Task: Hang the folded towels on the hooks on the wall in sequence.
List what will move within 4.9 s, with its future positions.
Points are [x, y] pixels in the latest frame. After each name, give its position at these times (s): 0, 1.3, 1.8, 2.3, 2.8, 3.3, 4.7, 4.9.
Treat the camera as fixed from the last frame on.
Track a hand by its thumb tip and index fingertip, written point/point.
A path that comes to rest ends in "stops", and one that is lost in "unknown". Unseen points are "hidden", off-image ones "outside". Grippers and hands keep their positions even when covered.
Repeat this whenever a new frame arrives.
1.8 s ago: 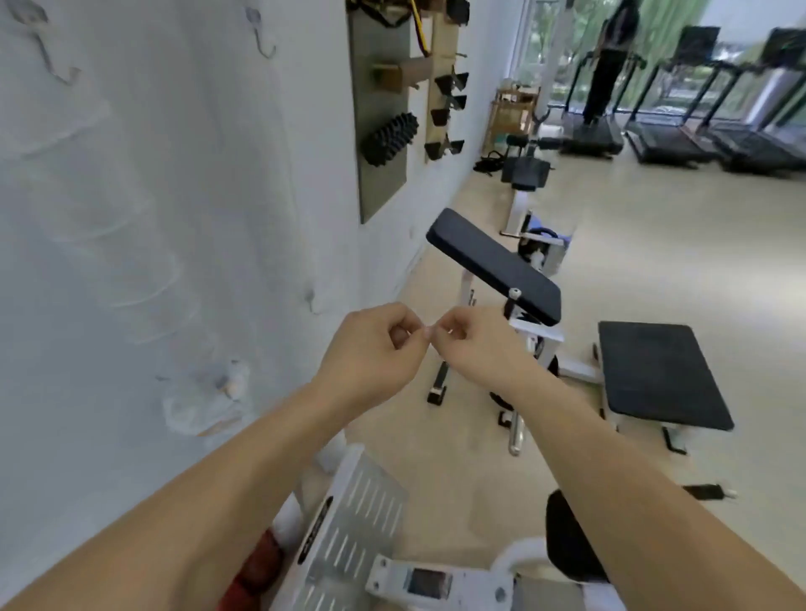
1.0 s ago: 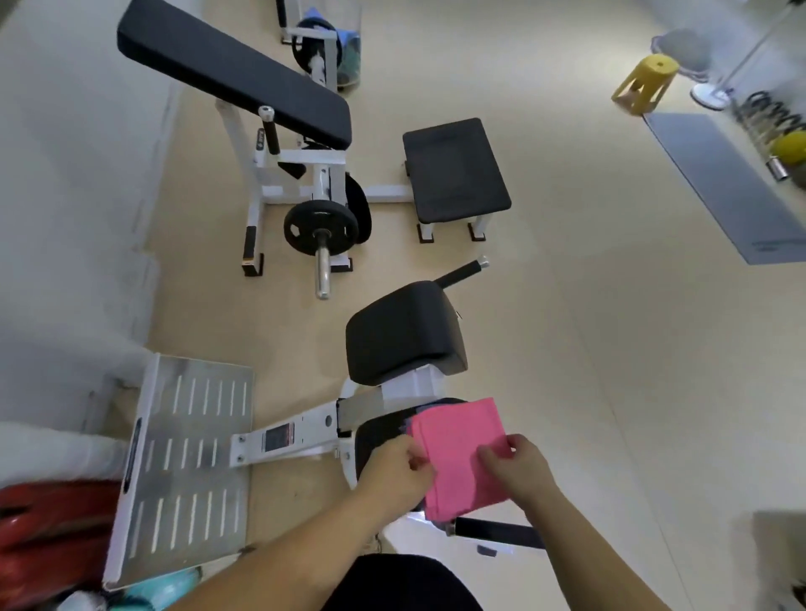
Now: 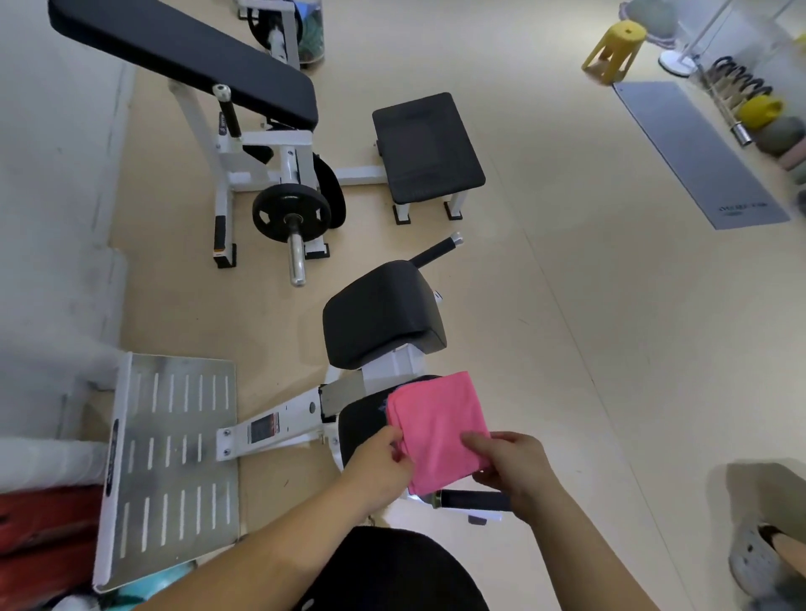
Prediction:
pink towel: [438, 430] outside hidden hidden hidden hidden hidden hidden
left hand: [408, 461]/[416, 446] outside unknown
right hand: [465, 443]/[473, 448] outside unknown

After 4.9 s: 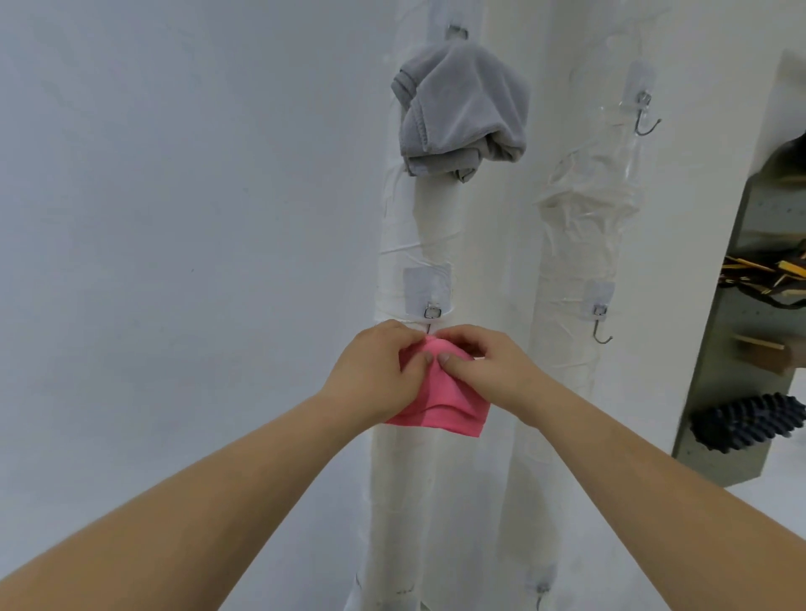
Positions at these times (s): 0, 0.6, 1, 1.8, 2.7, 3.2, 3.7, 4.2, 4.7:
pink towel: [441, 389] [428, 379] stops
left hand: [427, 352]/[430, 348] [363, 410]/[372, 412] outside unknown
right hand: [443, 354]/[433, 334] [489, 356]/[480, 347] outside unknown

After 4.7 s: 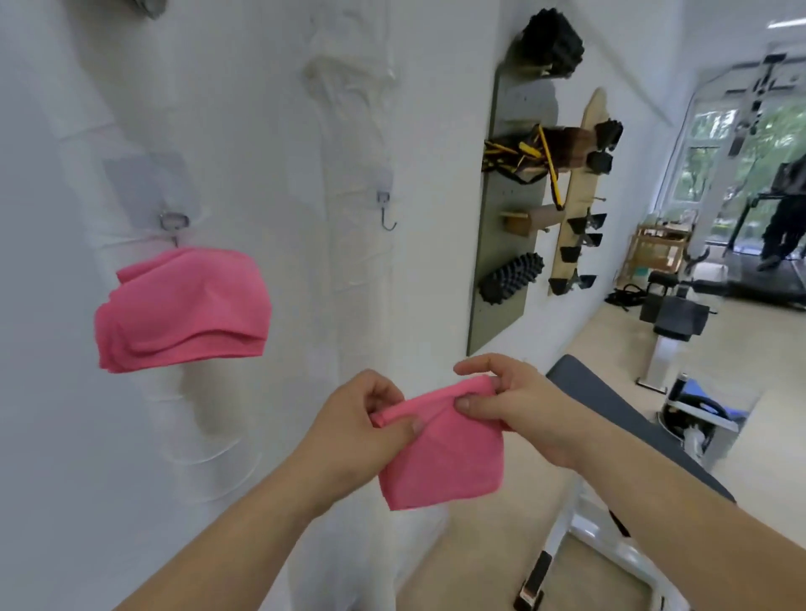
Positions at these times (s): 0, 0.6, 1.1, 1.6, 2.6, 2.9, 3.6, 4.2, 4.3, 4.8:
pink towel: [442, 447] [416, 238] [393, 252] [395, 257] [402, 266] [405, 263] [387, 255] stops
left hand: [415, 422]/[402, 410] [378, 204]/[371, 177] [355, 215]/[354, 210] [363, 221]/[375, 218] [399, 240]/[395, 227] [392, 234]/[392, 237] [390, 282]/[398, 284] outside outside unknown
right hand: [459, 406]/[455, 380] [442, 199]/[441, 197] [405, 207]/[413, 213] [410, 219]/[391, 216] [402, 235]/[389, 226] [407, 226]/[385, 217] [400, 237]/[390, 235] outside outside unknown

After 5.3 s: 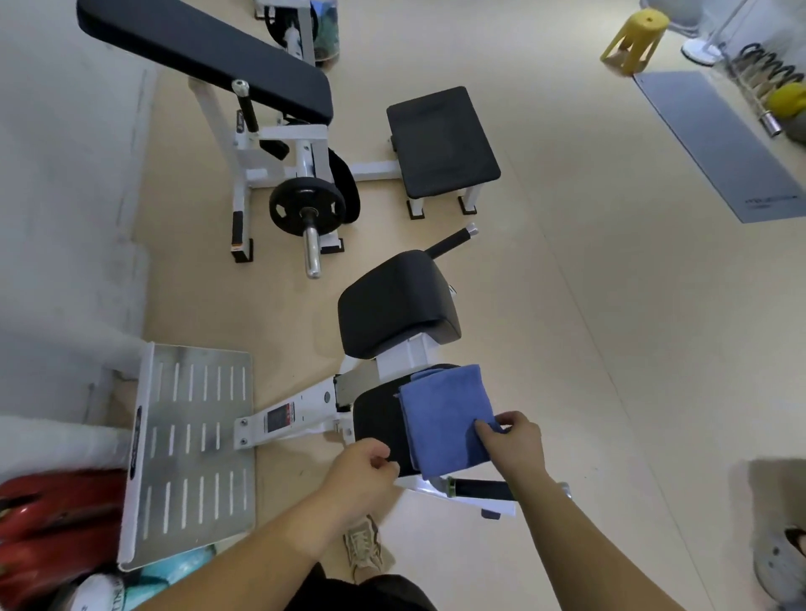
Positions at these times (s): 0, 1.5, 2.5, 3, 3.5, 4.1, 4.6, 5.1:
blue towel: [446, 420] outside outside outside outside outside outside outside
left hand: [395, 463]/[391, 448] outside outside outside outside outside outside outside
right hand: [481, 422]/[496, 418] outside outside outside outside outside outside outside

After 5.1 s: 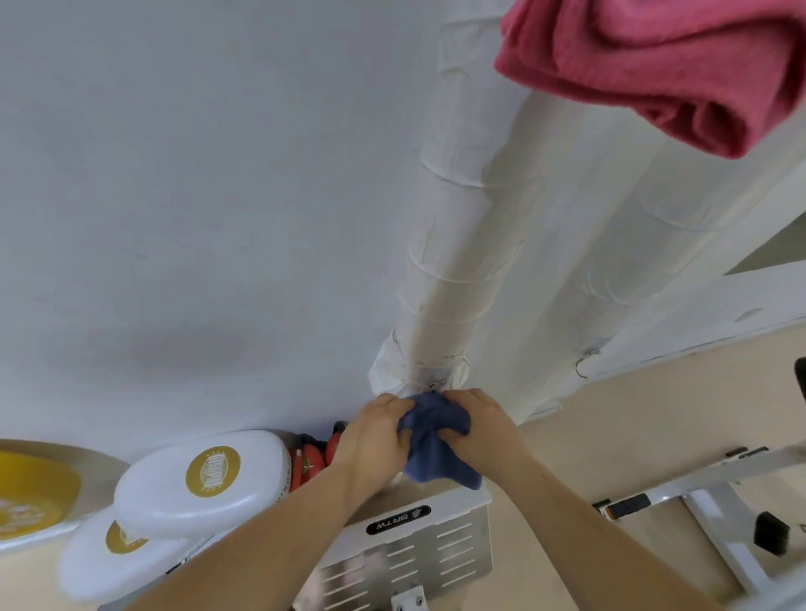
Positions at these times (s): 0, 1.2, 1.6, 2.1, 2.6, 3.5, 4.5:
blue towel: [436, 440] [430, 424] stops
blue towel: hidden outside outside outside outside [624, 439] [590, 400]
left hand: [410, 426]/[409, 415] outside outside outside outside [613, 417]/[614, 411] [578, 374]/[584, 369]
right hand: [442, 428]/[439, 404] outside outside outside outside [667, 452]/[666, 449] [602, 374]/[591, 370]

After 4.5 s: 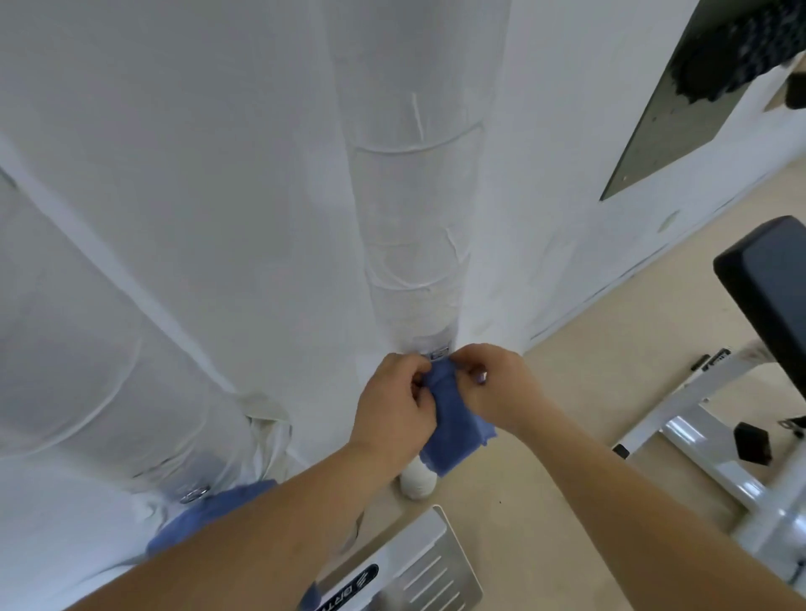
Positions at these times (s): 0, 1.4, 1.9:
right hand: [462, 376]/[450, 373] [467, 399]/[442, 368] [462, 397]/[451, 390]

